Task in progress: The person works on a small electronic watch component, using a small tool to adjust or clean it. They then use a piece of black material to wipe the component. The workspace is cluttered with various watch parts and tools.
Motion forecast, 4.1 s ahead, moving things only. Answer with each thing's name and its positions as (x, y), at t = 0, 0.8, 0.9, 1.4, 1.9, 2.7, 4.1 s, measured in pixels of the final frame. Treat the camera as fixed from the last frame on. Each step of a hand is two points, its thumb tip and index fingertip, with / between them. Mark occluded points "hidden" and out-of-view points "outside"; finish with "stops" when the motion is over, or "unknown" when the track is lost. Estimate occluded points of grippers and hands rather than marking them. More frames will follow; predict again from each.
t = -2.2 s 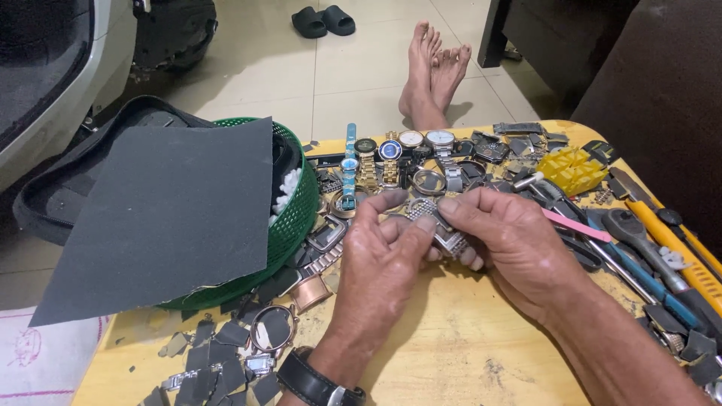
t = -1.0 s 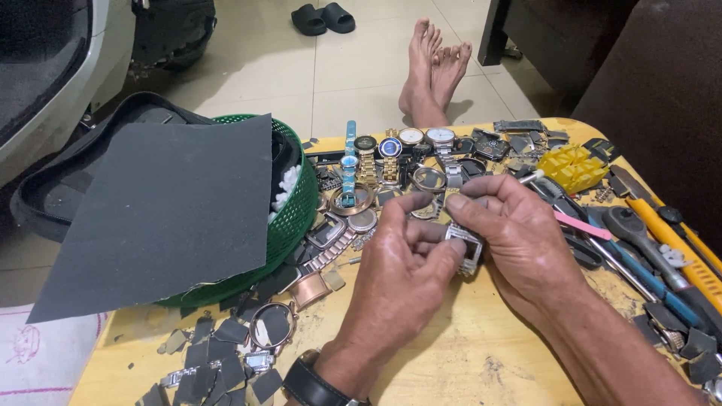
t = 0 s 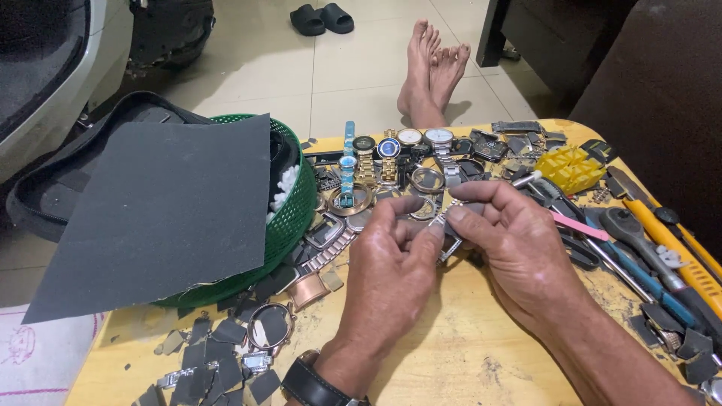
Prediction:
silver rectangular watch case: (447, 237) (456, 240) (455, 245) (448, 230) (455, 242) (443, 232) (456, 258)
left hand: (435, 235)/(420, 199) (441, 234)/(450, 243) (443, 234)/(451, 244) (429, 232)/(433, 209) (438, 234)/(436, 208) (428, 229)/(417, 204) (434, 227)/(438, 211)
right hand: (459, 218)/(453, 189) (470, 218)/(472, 200) (472, 227)/(467, 197) (469, 234)/(468, 206) (471, 221)/(468, 203) (461, 237)/(461, 206) (458, 223)/(455, 213)

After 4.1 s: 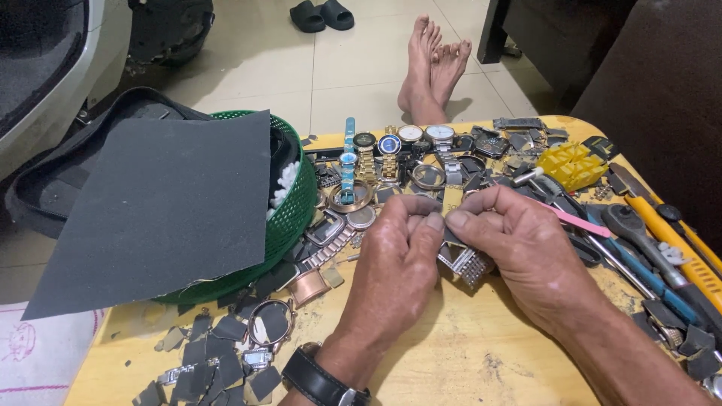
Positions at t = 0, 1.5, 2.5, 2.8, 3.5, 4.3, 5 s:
silver rectangular watch case: (457, 255) (464, 243) (464, 238) (465, 241) (467, 250) (462, 240) (462, 232)
left hand: (435, 224)/(439, 208) (454, 245)/(427, 190) (449, 245)/(432, 194) (445, 244)/(437, 198) (446, 242)/(442, 199) (449, 244)/(430, 196) (447, 237)/(448, 210)
right hand: (460, 220)/(456, 211) (480, 214)/(481, 190) (481, 211)/(476, 192) (478, 211)/(475, 197) (469, 218)/(465, 209) (477, 218)/(471, 196) (488, 207)/(486, 195)

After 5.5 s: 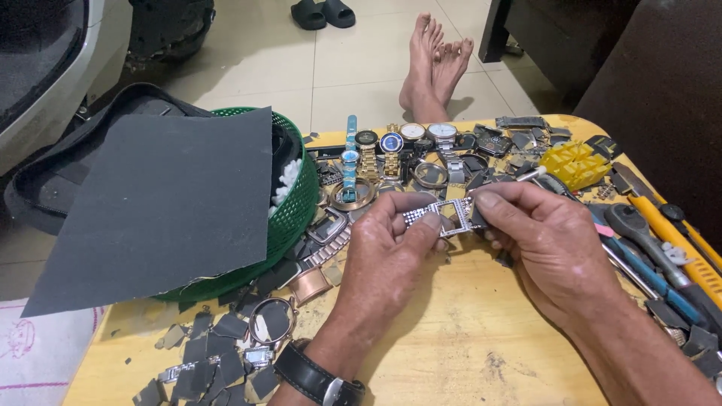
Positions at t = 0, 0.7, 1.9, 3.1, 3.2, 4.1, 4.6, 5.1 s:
silver rectangular watch case: (452, 217) (448, 227) (450, 231) (434, 225) (435, 226) (437, 229) (440, 236) (428, 225)
pink tweezers: (604, 230) (604, 230) (604, 230) (499, 248) (489, 252) stops
left hand: (435, 227)/(433, 202) (434, 231)/(445, 215) (441, 232)/(436, 208) (429, 227)/(429, 205) (430, 227)/(429, 206) (434, 229)/(436, 210) (440, 231)/(447, 219) (429, 221)/(430, 207)
right hand: (488, 207)/(478, 196) (500, 197)/(493, 195) (471, 232)/(468, 191) (492, 272)/(502, 251) (530, 240)/(533, 232) (516, 265)/(525, 259) (501, 221)/(513, 202) (462, 203)/(475, 187)

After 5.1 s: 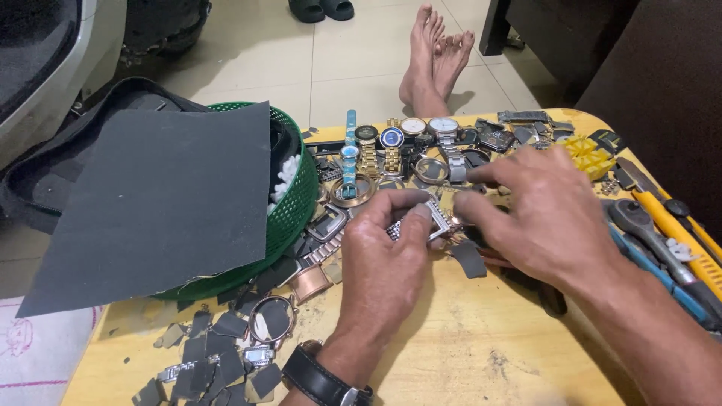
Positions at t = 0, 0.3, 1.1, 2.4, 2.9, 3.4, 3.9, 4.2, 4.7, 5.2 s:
silver rectangular watch case: (428, 221) (437, 234) (434, 234) (409, 235) (406, 234) (409, 234) (408, 235) (423, 242) (413, 238) (414, 237)
black sandpaper strip with tan backing: (450, 197) (452, 198) (499, 213) (431, 186) (429, 186) (435, 184) (434, 186) (440, 197) (449, 204) (443, 202)
rose gold watch: (478, 201) (478, 201) (478, 201) (491, 225) (509, 222) (535, 217) (571, 223) stops
left hand: (429, 217)/(430, 203) (436, 230)/(444, 215) (427, 227)/(448, 214) (425, 207)/(427, 220) (426, 206)/(427, 218) (428, 206)/(432, 215) (426, 208)/(430, 217) (427, 209)/(441, 226) (440, 219)/(442, 231) (432, 213)/(432, 232)
right hand: (462, 199)/(476, 183) (472, 193)/(475, 189) (539, 209)/(537, 199) (514, 196)/(532, 196) (515, 202)/(542, 200) (500, 231)/(513, 212) (511, 256)/(523, 235) (459, 212)/(453, 200) (466, 215)/(475, 185) (465, 216)/(475, 188)

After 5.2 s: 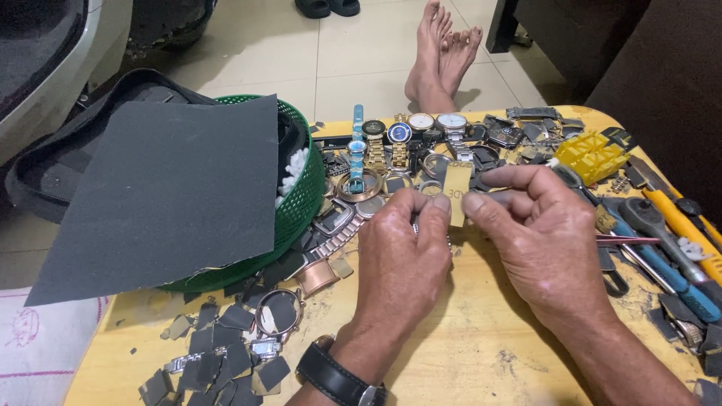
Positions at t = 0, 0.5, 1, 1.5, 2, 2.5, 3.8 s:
silver rectangular watch case: (424, 230) (423, 229) (423, 230) (442, 244) (444, 245) (437, 239) (450, 218)
black sandpaper strip with tan backing: (457, 193) (456, 192) (463, 206) (460, 212) (467, 220) (461, 224) (466, 208)
left hand: (442, 206)/(443, 225) (443, 206)/(449, 221) (445, 218)/(451, 235) (442, 219)/(454, 227) (449, 205)/(454, 233) (448, 217)/(454, 221) (444, 221)/(452, 209)
right hand: (476, 209)/(486, 181) (476, 206)/(473, 182) (477, 221)/(474, 197) (476, 221)/(465, 202) (484, 221)/(468, 207) (470, 219)/(461, 197) (472, 218)/(464, 193)

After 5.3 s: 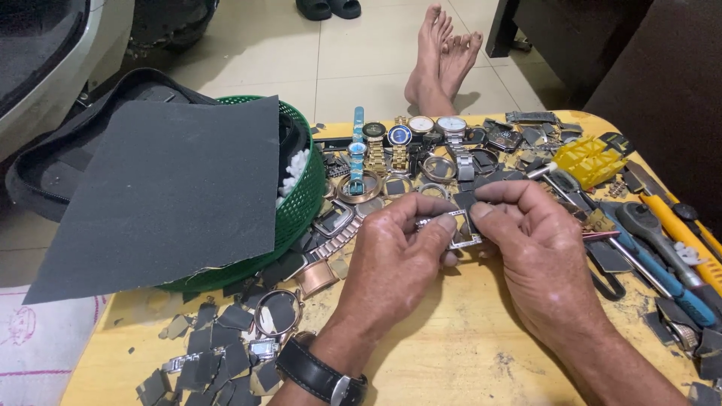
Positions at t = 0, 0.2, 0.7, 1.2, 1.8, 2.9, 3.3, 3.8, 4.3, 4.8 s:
silver rectangular watch case: (459, 229) (455, 224) (455, 225) (461, 227) (457, 225) (446, 221) (452, 223) (441, 220) (456, 232) (446, 224)
black sandpaper strip with tan backing: (467, 203) (467, 202) (469, 201) (469, 202) (468, 204) (464, 222) (471, 224) (460, 226) (471, 230) (465, 230)
left hand: (451, 231)/(455, 216) (446, 226)/(451, 216) (447, 225)/(448, 210) (448, 225)/(453, 215) (444, 223)/(448, 212) (439, 217)/(445, 209) (442, 217)/(449, 209) (433, 213)/(437, 199) (440, 220)/(451, 228) (433, 216)/(444, 214)
right hand: (482, 215)/(478, 193) (478, 220)/(477, 188) (480, 220)/(476, 183) (487, 212)/(486, 189) (484, 212)/(476, 195) (472, 220)/(467, 210) (481, 221)/(477, 190) (462, 221)/(466, 195) (482, 220)/(482, 200) (474, 216)/(468, 206)

